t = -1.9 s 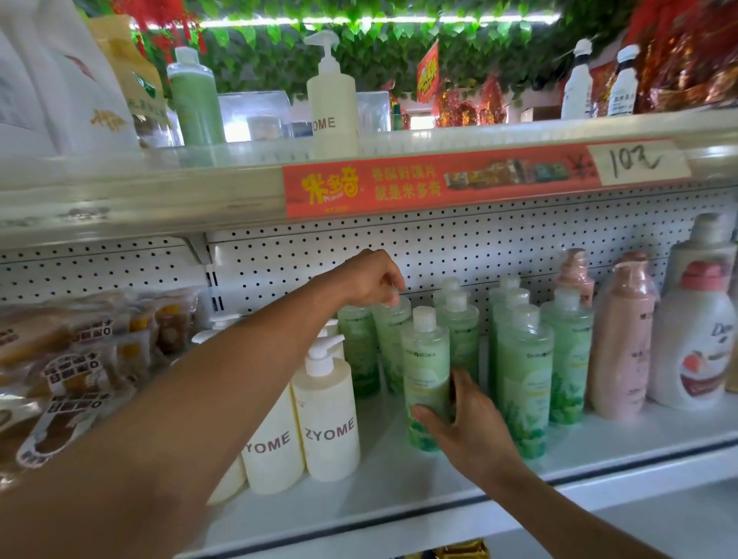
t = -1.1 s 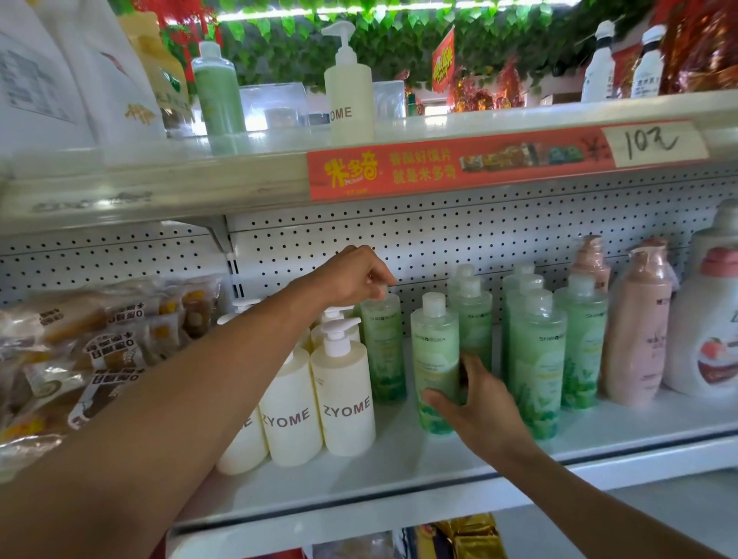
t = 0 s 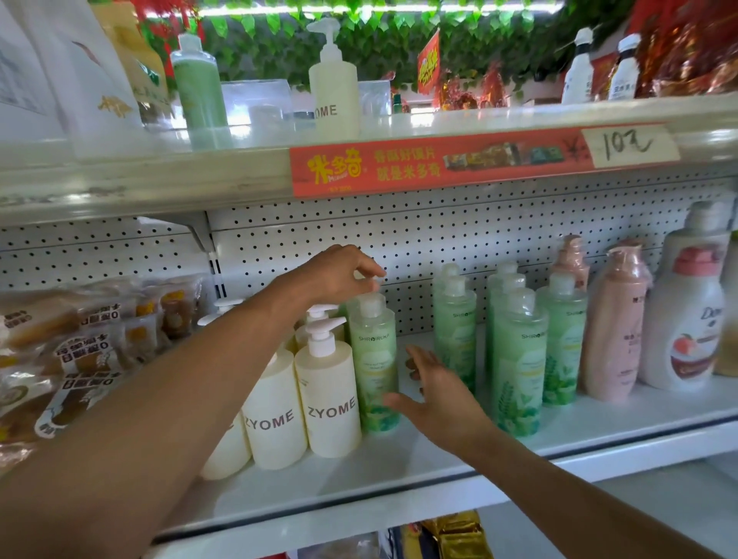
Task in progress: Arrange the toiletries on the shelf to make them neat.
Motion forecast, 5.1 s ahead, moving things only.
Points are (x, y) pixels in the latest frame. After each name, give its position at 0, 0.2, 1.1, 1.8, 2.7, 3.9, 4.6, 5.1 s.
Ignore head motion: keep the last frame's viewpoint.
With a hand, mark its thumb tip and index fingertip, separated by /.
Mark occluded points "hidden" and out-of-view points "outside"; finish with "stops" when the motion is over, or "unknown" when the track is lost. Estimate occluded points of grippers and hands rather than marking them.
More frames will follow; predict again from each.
green bottle with clear cap: (455, 332) (455, 332) (442, 337) (409, 324) (414, 323) (414, 323) hidden hidden
green bottle with clear cap: (444, 294) (444, 294) (444, 294) (444, 294) (444, 294) (444, 294) (456, 317) (461, 324)
green bottle with clear cap: (519, 364) (519, 364) (511, 366) (490, 359) (503, 363) (428, 334) (457, 328) (457, 328)
left hand: (378, 283)/(385, 274) (419, 276)/(423, 262) (436, 289)/(437, 277) (411, 280)/(415, 269) (402, 287)/(396, 263) (395, 338)/(384, 282) (422, 323)/(411, 269) (417, 330)/(415, 270)
right hand: (381, 393)/(399, 348) (435, 379)/(435, 347) (484, 392)/(513, 372) (464, 390)/(492, 365) (472, 409)/(492, 373) (398, 379)/(424, 353) (456, 269)/(443, 259) (460, 281)/(449, 277)

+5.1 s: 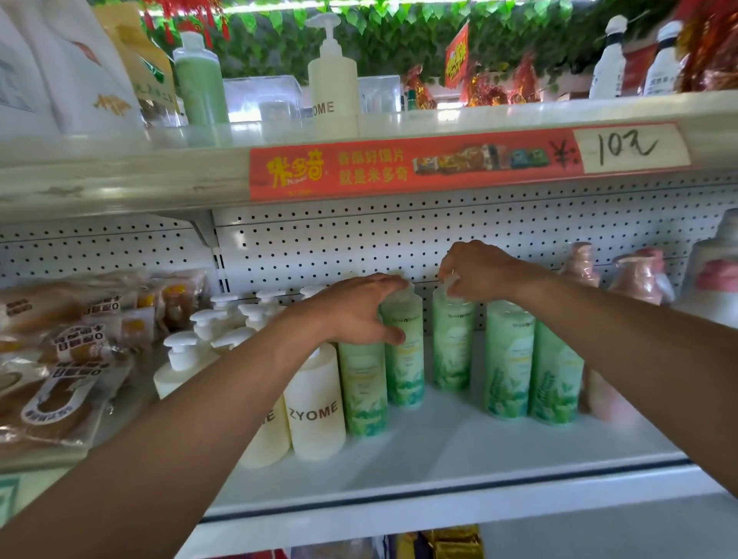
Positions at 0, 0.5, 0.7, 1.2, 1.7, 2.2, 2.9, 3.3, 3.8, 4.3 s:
green bottle with clear cap: (363, 378) (364, 377) (364, 372) (363, 371) (364, 364) (364, 367) (403, 371) stops
green bottle with clear cap: (453, 332) (433, 369) (432, 369) (413, 367) stops
green bottle with clear cap: (509, 355) (509, 355) (509, 355) (509, 355) (509, 355) (509, 355) (509, 355) (509, 355) (520, 354) (481, 363)
left hand: (405, 335)/(409, 273) (399, 326)/(401, 267) (374, 362)/(367, 271) (377, 359)/(367, 276) (371, 372)/(365, 273) (380, 352)/(368, 282) (405, 335)/(389, 265) (525, 342)/(516, 283) (522, 298)/(518, 281) (479, 311)/(478, 274)
right hand: (456, 287)/(447, 281) (425, 304)/(413, 289) (412, 325)/(451, 280) (397, 377)/(420, 343) (436, 282)/(386, 316) (391, 371)/(419, 320) (402, 399)/(445, 333) (529, 396)/(541, 351) (506, 414)/(535, 360) (466, 402)/(485, 365)

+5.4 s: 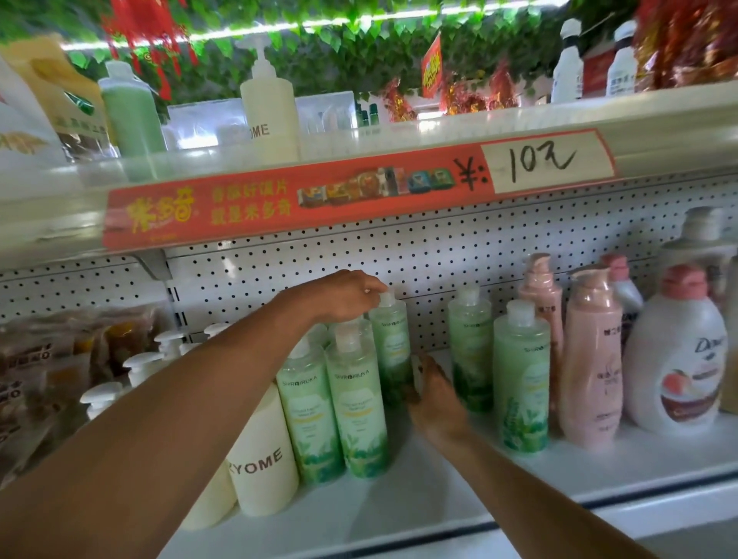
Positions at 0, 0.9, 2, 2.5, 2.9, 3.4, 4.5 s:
green bottle with clear cap: (521, 377) (515, 386) (407, 382) (390, 389) (390, 389) hidden hidden
green bottle with clear cap: (472, 347) (472, 347) (474, 345) (468, 368) (417, 403) (406, 397) (406, 392)
left hand: (377, 291)/(388, 284) (500, 331)/(509, 309) (392, 360)/(395, 305) (388, 368)/(396, 314) (375, 389)/(362, 294) (366, 401)/(357, 310) (585, 457)/(558, 390)
right hand: (402, 386)/(413, 359) (498, 408)/(524, 362) (458, 380)/(498, 330) (453, 394)/(481, 369) (401, 436)/(432, 398) (389, 427)/(422, 393) (587, 425)/(631, 372)

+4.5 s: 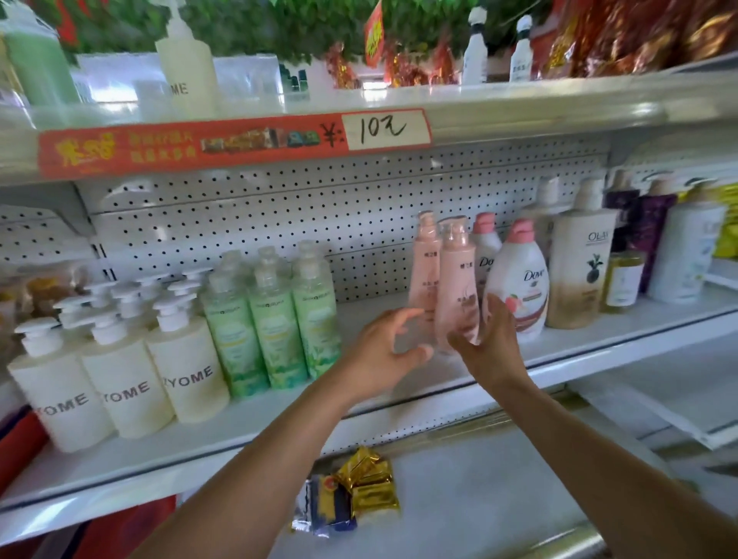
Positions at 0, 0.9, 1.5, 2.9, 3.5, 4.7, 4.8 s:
pink pump bottle: (457, 288) (399, 294) (389, 294) (371, 281) (387, 266) (369, 247) (369, 247)
pink pump bottle: (424, 271) (424, 271) (424, 271) (424, 271) (428, 274) (379, 302) (379, 301)
left hand: (432, 346)/(423, 306) (397, 346)/(379, 299) (389, 335)/(363, 291) (369, 311)/(359, 299) (398, 270)/(390, 225) (335, 276)/(330, 241) (336, 276)/(331, 241)
right hand: (447, 333)/(480, 296) (401, 338)/(417, 308) (416, 312)/(424, 289) (381, 316)/(385, 303) (425, 292)/(451, 258) (369, 318)/(379, 295) (368, 318)/(378, 294)

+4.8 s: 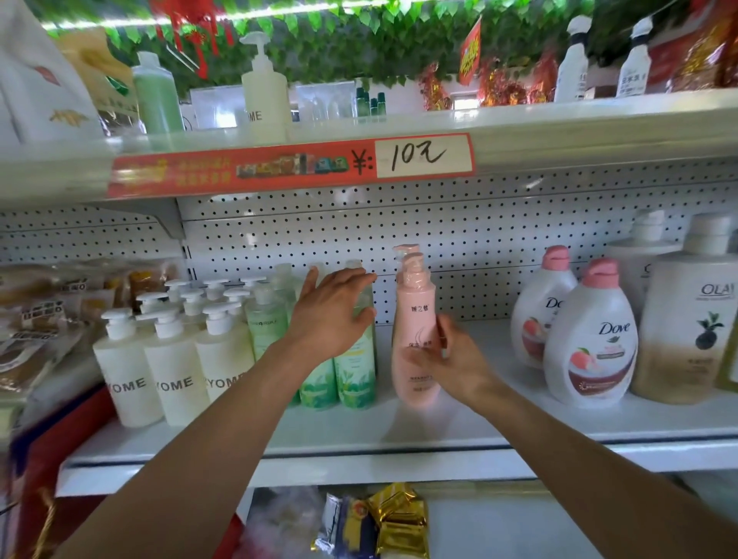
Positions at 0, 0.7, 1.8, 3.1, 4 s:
white Dove bottle with pink pump: (590, 338) (590, 338) (590, 338) (501, 341) (498, 323)
left hand: (373, 302)/(374, 265) (365, 320)/(366, 263) (462, 378)/(465, 335) (503, 417)/(481, 351) (529, 386)/(506, 348)
right hand: (403, 350)/(420, 325) (402, 396)/(412, 330) (473, 392)/(483, 357) (522, 406)/(529, 359) (530, 388)/(510, 335)

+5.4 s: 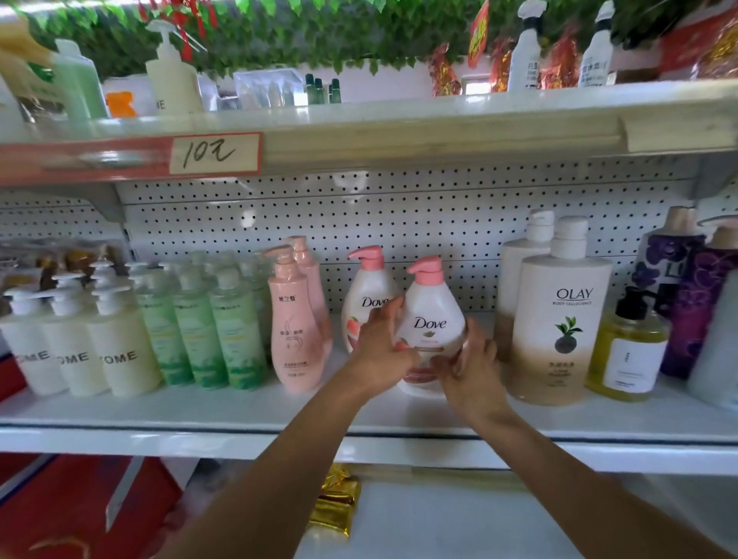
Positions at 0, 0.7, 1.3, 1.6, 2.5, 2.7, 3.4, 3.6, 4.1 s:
white Dove bottle with pink pump: (429, 330) (371, 328) (384, 332) stops
Olay bottle with green plant picture: (557, 318) (557, 318) (560, 317) (539, 314) (481, 322) (476, 322) stops
Olay bottle with pink flower picture: (517, 282) (517, 282) (517, 282) (517, 282) (517, 282) (517, 282) (530, 298) (514, 303) (508, 301)
left hand: (414, 354)/(410, 300) (368, 375)/(340, 321) (549, 361)/(509, 313) (535, 361)/(501, 309) (484, 303)/(447, 235) (488, 299)/(451, 234) (484, 300)/(453, 241) stops
right hand: (435, 362)/(462, 322) (386, 366)/(411, 321) (568, 350)/(593, 315) (553, 368)/(561, 334) (526, 288)/(555, 257) (537, 254)/(573, 222) (500, 262)/(535, 239) (489, 266)/(514, 246) (546, 304)/(497, 314)

